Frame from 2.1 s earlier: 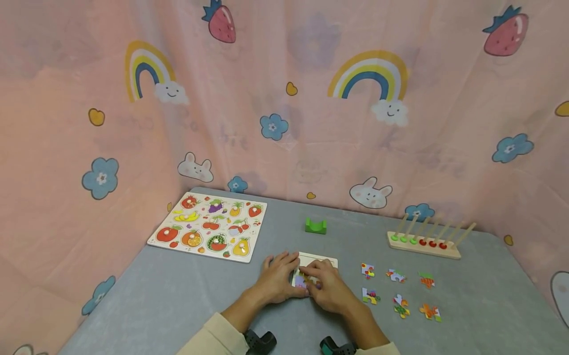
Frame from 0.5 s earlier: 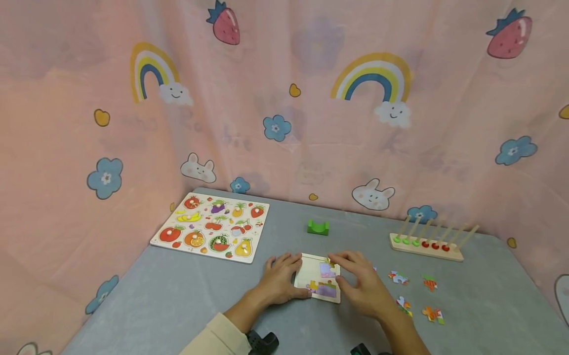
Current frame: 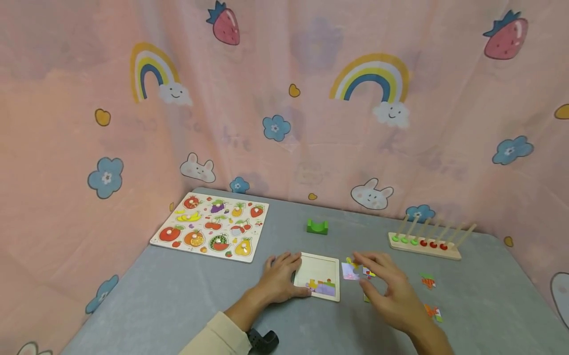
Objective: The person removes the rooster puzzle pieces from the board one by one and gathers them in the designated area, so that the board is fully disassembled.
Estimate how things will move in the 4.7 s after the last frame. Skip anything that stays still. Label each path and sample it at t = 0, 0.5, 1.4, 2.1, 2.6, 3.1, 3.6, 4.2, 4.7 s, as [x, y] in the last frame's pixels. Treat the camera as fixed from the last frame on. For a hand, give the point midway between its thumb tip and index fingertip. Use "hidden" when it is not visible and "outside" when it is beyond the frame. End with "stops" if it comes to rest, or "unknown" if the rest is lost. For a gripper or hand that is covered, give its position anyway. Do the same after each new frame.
lavender corner puzzle piece with pink marks: [351, 270] [373, 287] [378, 314] [376, 324] stops
right hand: [362, 266] [385, 280] [390, 309] [384, 317] [384, 318] [384, 319] [386, 311] [366, 283] [339, 268]

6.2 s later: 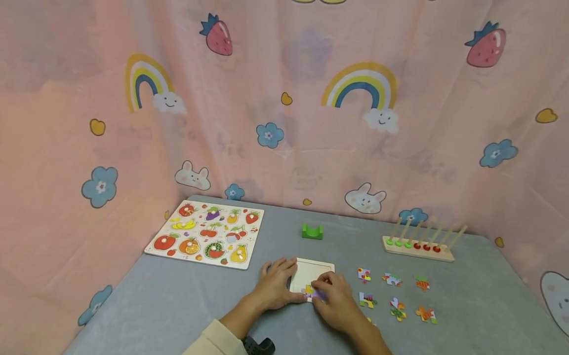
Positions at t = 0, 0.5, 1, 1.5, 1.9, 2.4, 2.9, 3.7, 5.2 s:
yellow and lavender puzzle piece: [310, 291] [310, 291] [311, 290] [311, 292] [311, 291] [321, 284] [347, 282] [396, 304] [403, 338]
right hand: [321, 291] [326, 288] [323, 289] [317, 292] [319, 288] [331, 280] [355, 280] [405, 300] [409, 334]

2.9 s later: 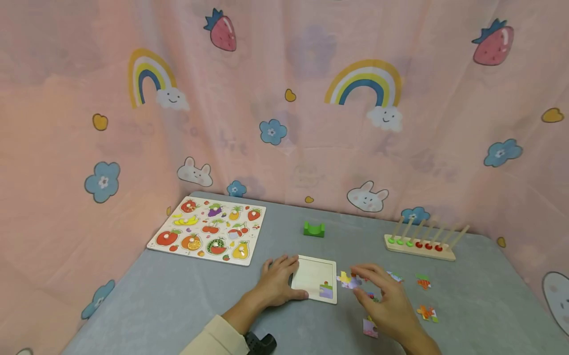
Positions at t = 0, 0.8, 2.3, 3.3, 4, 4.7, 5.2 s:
yellow and lavender puzzle piece: [349, 280] [399, 302] [404, 336] stops
right hand: [357, 278] [407, 299] [410, 332] [404, 313] [372, 284] [347, 271] [335, 273]

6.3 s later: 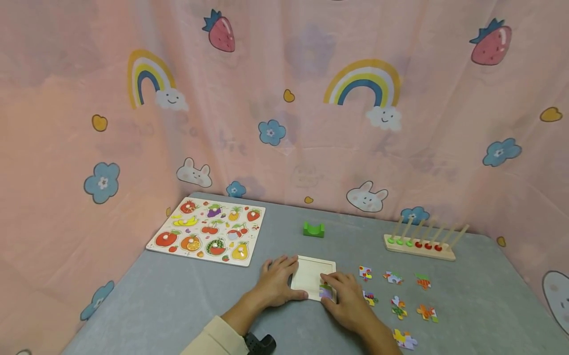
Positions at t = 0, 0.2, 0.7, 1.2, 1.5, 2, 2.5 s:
green and lavender corner puzzle piece: [325, 291] [325, 291] [325, 291] [325, 290] [326, 287] [346, 283] [375, 292]
right hand: [328, 285] [328, 286] [329, 285] [330, 284] [333, 280] [351, 277] [380, 285]

